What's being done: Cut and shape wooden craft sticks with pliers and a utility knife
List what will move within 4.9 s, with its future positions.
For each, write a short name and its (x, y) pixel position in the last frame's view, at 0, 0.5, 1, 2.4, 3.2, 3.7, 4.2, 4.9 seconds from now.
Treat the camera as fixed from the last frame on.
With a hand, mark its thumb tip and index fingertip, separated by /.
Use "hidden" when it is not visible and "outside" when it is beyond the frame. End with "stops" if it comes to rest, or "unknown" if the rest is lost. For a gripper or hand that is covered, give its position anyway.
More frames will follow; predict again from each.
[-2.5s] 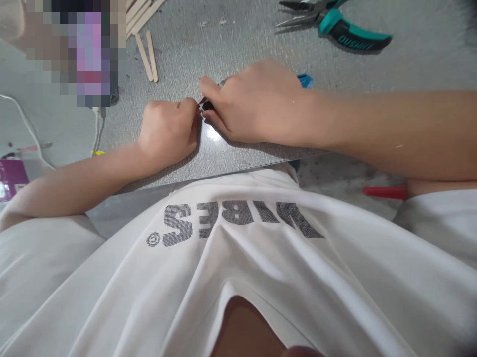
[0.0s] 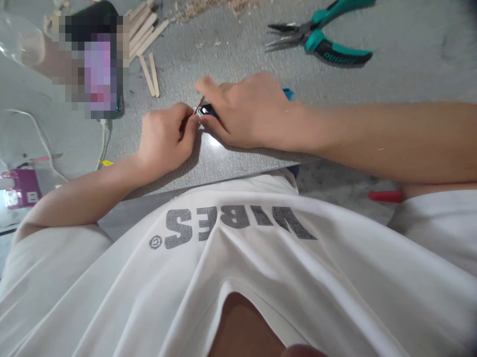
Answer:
blue utility knife: (209, 110) (234, 106) (238, 126) (224, 113) (222, 115) (222, 115) (227, 104) (226, 100)
wooden craft stick: (200, 103) (207, 103) (216, 120) (195, 93) stops
left hand: (196, 117)/(192, 129) (197, 132)/(194, 145) (204, 145)/(199, 157) (192, 123)/(188, 130) (195, 123)/(188, 133) (195, 120)/(188, 134) (193, 115)/(187, 130) (193, 120)/(188, 132)
right hand: (199, 117)/(203, 87) (192, 122)/(215, 106) (211, 139)/(209, 116) (201, 123)/(205, 114) (198, 125)/(204, 116) (199, 127)/(204, 117) (202, 113)/(204, 104) (202, 111)/(203, 105)

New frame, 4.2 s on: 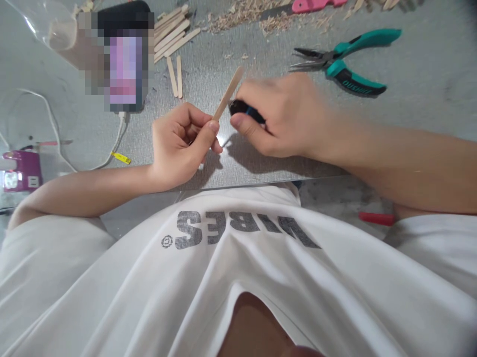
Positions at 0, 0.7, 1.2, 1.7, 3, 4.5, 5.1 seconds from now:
blue utility knife: (251, 112) (250, 108) (247, 114) (240, 126) (245, 113) (288, 79) (255, 113)
wooden craft stick: (227, 97) (227, 97) (228, 97) (228, 98) (226, 98) (234, 91) (240, 145)
left hand: (224, 119)/(208, 132) (224, 123)/(210, 134) (227, 123)/(210, 135) (227, 121)/(211, 135) (232, 118)/(208, 135) (222, 111)/(219, 114) (241, 129)/(224, 142)
right hand: (228, 118)/(226, 109) (226, 116)/(224, 110) (224, 122)/(225, 116) (220, 130)/(222, 123) (227, 117)/(222, 112) (246, 76)/(257, 85) (231, 136)/(239, 137)

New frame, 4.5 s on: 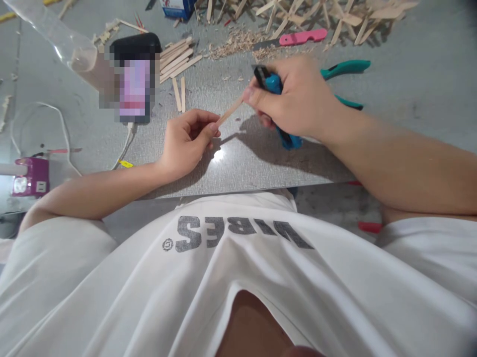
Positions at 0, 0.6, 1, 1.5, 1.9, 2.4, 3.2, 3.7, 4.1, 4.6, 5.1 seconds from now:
blue utility knife: (277, 99) (250, 126) (252, 130) (239, 143) (236, 147) (232, 147) (228, 145) (227, 144) (226, 142) (231, 140) (233, 138)
wooden craft stick: (232, 108) (238, 155) (231, 147) (227, 140) (225, 141) (223, 143) (223, 143) (222, 143) (222, 142) (224, 141) (227, 138)
left hand: (221, 124)/(218, 127) (238, 140)/(223, 151) (217, 148)/(216, 151) (218, 141)/(208, 153) (218, 148)/(206, 152) (215, 147)/(208, 154) (215, 150)/(209, 152) (214, 150)/(209, 153) (216, 147)/(213, 152) (216, 146)/(210, 150) (219, 146)/(215, 150)
right hand: (242, 96)/(252, 104) (230, 147)/(237, 147) (237, 147)/(245, 147) (233, 151)/(236, 137) (231, 155)/(228, 142) (228, 155)/(226, 141) (227, 151)/(226, 138) (227, 151)/(228, 141) (225, 147)/(226, 134) (226, 146)/(229, 135) (229, 147)/(236, 135)

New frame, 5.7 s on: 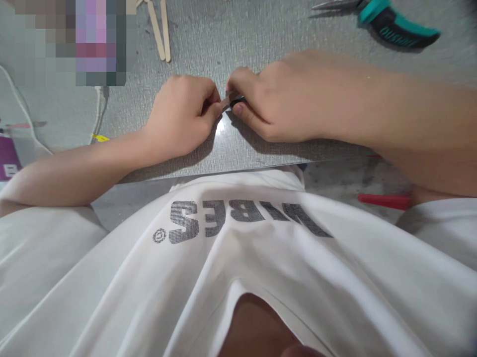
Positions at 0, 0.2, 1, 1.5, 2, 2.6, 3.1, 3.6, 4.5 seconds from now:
blue utility knife: (237, 100) (236, 101) (234, 103) (231, 106) (229, 103) (235, 98) (243, 89) (246, 92) (264, 53)
wooden craft stick: (227, 101) (226, 102) (226, 102) (225, 103) (225, 101) (222, 95) (227, 80) (225, 82) (223, 39)
left hand: (218, 107)/(210, 121) (215, 107)/(210, 119) (217, 112)/(212, 119) (216, 113)/(214, 120) (216, 113)/(212, 122) (211, 106)/(205, 110) (219, 96)/(210, 107) (212, 99)/(207, 110) (220, 72)/(207, 93)
right hand: (228, 108)/(234, 94) (232, 109)/(234, 93) (231, 111)/(235, 94) (233, 111)/(233, 100) (232, 109)/(230, 96) (228, 113)/(228, 95) (224, 98)/(220, 66) (232, 102)/(233, 65) (237, 56)/(233, 56)

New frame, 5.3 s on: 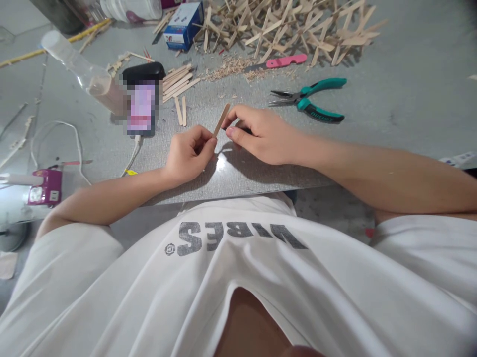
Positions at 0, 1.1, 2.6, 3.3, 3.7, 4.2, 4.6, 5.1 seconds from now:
blue utility knife: (240, 126) (241, 131) (257, 103) (254, 100) (253, 103) (247, 133) (242, 152) (246, 141)
wooden craft stick: (221, 121) (218, 112) (219, 158) (191, 110) (223, 170) (226, 173) stops
wooden craft stick: (178, 111) (178, 111) (178, 111) (183, 121) (198, 139) (226, 173) stops
wooden craft stick: (184, 111) (184, 111) (184, 111) (187, 117) (225, 156) (224, 161) stops
left hand: (218, 142)/(211, 148) (217, 133)/(213, 136) (207, 145)/(208, 150) (188, 114)/(186, 114) (216, 163)/(218, 170) (220, 167)/(218, 166) (218, 165)/(212, 162) (216, 163)/(214, 150)
right hand: (225, 132)/(220, 133) (229, 143)/(231, 130) (224, 113)/(245, 113) (230, 115)/(239, 106) (225, 126)/(240, 114) (235, 163)/(239, 142) (227, 170)/(235, 159) (231, 164)/(235, 149)

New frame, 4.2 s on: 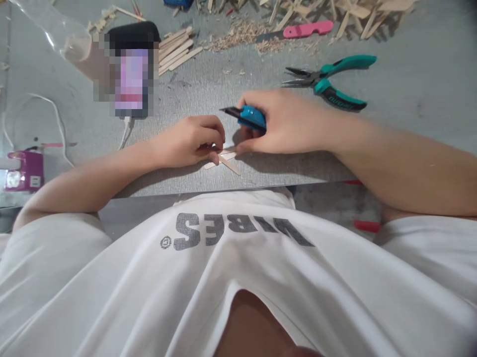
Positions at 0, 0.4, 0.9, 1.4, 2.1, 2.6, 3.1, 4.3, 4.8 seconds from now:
blue utility knife: (253, 118) (246, 139) (251, 127) (242, 126) (274, 102) (303, 130) (303, 144) (250, 156) (295, 147)
left hand: (220, 156)/(218, 155) (218, 154)/(211, 150) (216, 152)/(214, 136) (210, 164)/(213, 156) (230, 169)/(221, 148) (233, 176)/(228, 147) (230, 172)/(221, 147) (232, 175)/(224, 151) (234, 175)/(224, 152)
right hand: (238, 152)/(243, 128) (228, 160)/(237, 147) (233, 153)/(238, 136) (229, 154)/(234, 129) (246, 88)/(246, 83) (250, 163)/(256, 139) (253, 161)/(244, 146) (226, 167)/(235, 149) (253, 167)/(238, 156)

